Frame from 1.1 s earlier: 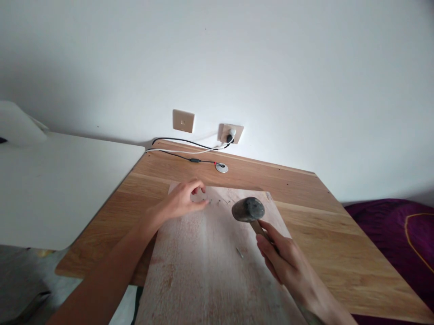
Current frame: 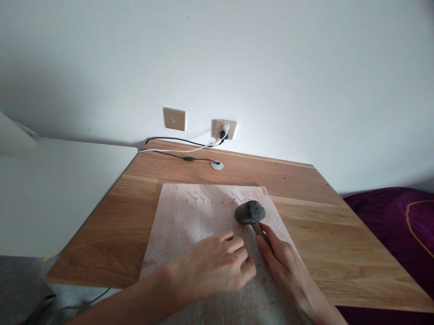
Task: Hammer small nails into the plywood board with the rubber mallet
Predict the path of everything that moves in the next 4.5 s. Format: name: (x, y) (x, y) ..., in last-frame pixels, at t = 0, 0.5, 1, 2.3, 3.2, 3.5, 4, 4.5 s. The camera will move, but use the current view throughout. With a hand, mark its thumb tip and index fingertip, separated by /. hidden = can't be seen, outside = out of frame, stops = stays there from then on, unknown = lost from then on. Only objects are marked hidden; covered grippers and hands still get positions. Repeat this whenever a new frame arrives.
black rubber mallet: (263, 237) (263, 236) (263, 236) (210, 217) (217, 217) (215, 214) (207, 220) (215, 215)
left hand: (244, 265)/(240, 269) (184, 192)/(187, 194) (187, 196)/(189, 199) (185, 200)/(190, 193) (185, 201)/(190, 192) (186, 200)/(190, 192) (186, 200)/(190, 192) (185, 201)/(191, 187)
right hand: (259, 238)/(252, 226) (259, 239)/(253, 225) (258, 238)/(252, 225) (201, 213)/(197, 212) (203, 211)/(198, 206) (201, 212)/(196, 209) (200, 215)/(196, 218) (203, 211)/(201, 208)

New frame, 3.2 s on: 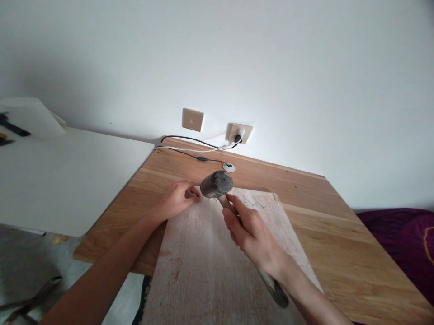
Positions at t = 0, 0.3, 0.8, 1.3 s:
black rubber mallet: (234, 215) (232, 213) (224, 217) (232, 213)
right hand: (222, 208)/(215, 204) (219, 209)/(213, 206) (217, 212)/(212, 214) (222, 208)/(218, 205)

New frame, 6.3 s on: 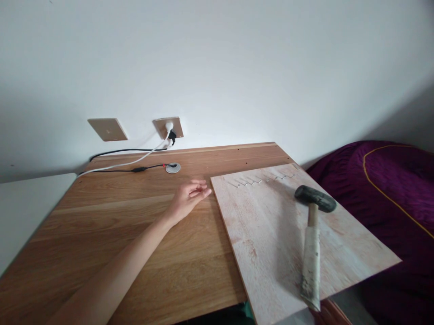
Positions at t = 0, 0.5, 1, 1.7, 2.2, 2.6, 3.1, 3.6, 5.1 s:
pale plywood board: (285, 227) (285, 227) (285, 227) (284, 227) (284, 228) (284, 228) (271, 233) (233, 243) (183, 264)
left hand: (212, 193)/(208, 193) (214, 197)/(211, 199) (234, 217)/(243, 211) (255, 293)/(261, 246) (261, 296)/(258, 248) (263, 295)/(258, 248) (246, 296)/(243, 253) (195, 307)/(210, 260) (109, 321)/(124, 299)

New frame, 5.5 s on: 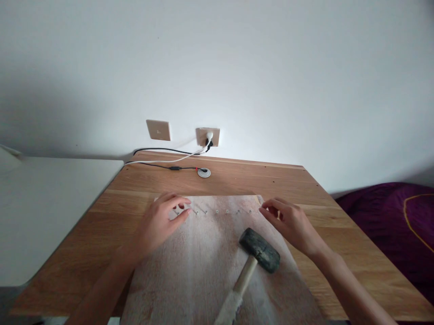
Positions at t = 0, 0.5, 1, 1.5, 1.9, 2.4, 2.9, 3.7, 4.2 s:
left hand: (187, 208)/(189, 206) (181, 208)/(182, 206) (176, 213)/(179, 215) (172, 216)/(177, 215) (173, 215)/(176, 215) (175, 214)/(176, 216) (174, 213)/(174, 218) (177, 211)/(173, 215) (173, 215)/(179, 215)
right hand: (261, 207)/(262, 214) (251, 205)/(253, 210) (250, 209)/(253, 214) (250, 210)/(253, 215) (250, 210)/(251, 213) (251, 211)/(249, 213) stops

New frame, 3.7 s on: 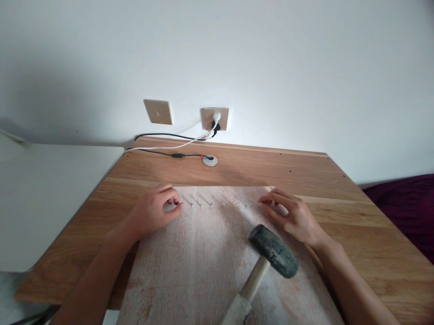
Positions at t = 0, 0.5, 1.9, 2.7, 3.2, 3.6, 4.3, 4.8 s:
small silver nail: (181, 204) (182, 203) (198, 227) (193, 228) stops
small silver nail: (259, 204) (259, 203) (234, 233) (206, 263) (206, 267) stops
left hand: (178, 202)/(173, 207) (174, 207)/(181, 207) (201, 226)/(197, 232) (197, 220)/(194, 225) (187, 205)/(191, 205) (188, 204)/(192, 207) (190, 204)/(189, 205) (188, 202)/(188, 206)
right hand: (263, 204)/(259, 205) (263, 204)/(259, 204) (231, 228)/(232, 236) (207, 261)/(214, 275) (235, 214)/(232, 219) (243, 203)/(249, 207) (246, 203)/(255, 212) (251, 203)/(249, 210)

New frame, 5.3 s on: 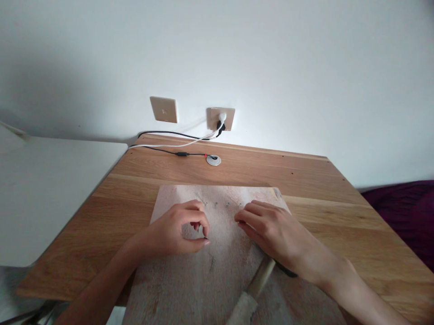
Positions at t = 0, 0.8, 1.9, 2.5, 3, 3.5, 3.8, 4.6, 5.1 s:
small silver nail: (205, 204) (207, 204) (209, 204) (202, 254) stops
small silver nail: (216, 203) (216, 203) (216, 203) (216, 203) (217, 202) (217, 201) (219, 199) (201, 227) (201, 227)
small silver nail: (227, 204) (227, 204) (227, 204) (227, 204) (228, 203) (227, 203) (226, 201) (215, 226) (215, 226)
small silver nail: (239, 205) (239, 205) (239, 203) (206, 245) stops
small silver nail: (237, 221) (225, 233) stops
left hand: (207, 239)/(204, 239) (204, 206)/(211, 204) (209, 204)/(206, 205) (202, 260)/(201, 252) (215, 204)/(219, 206) (216, 204)/(215, 206) (218, 199)/(214, 203) (205, 212)/(204, 214) (153, 261)/(160, 246)
right hand: (242, 222)/(242, 232) (244, 207)/(243, 209) (243, 203)/(242, 209) (224, 229)/(230, 233) (231, 204)/(234, 211) (232, 201)/(231, 208) (234, 203)/(228, 207) (239, 248)/(234, 252) (318, 255)/(315, 239)

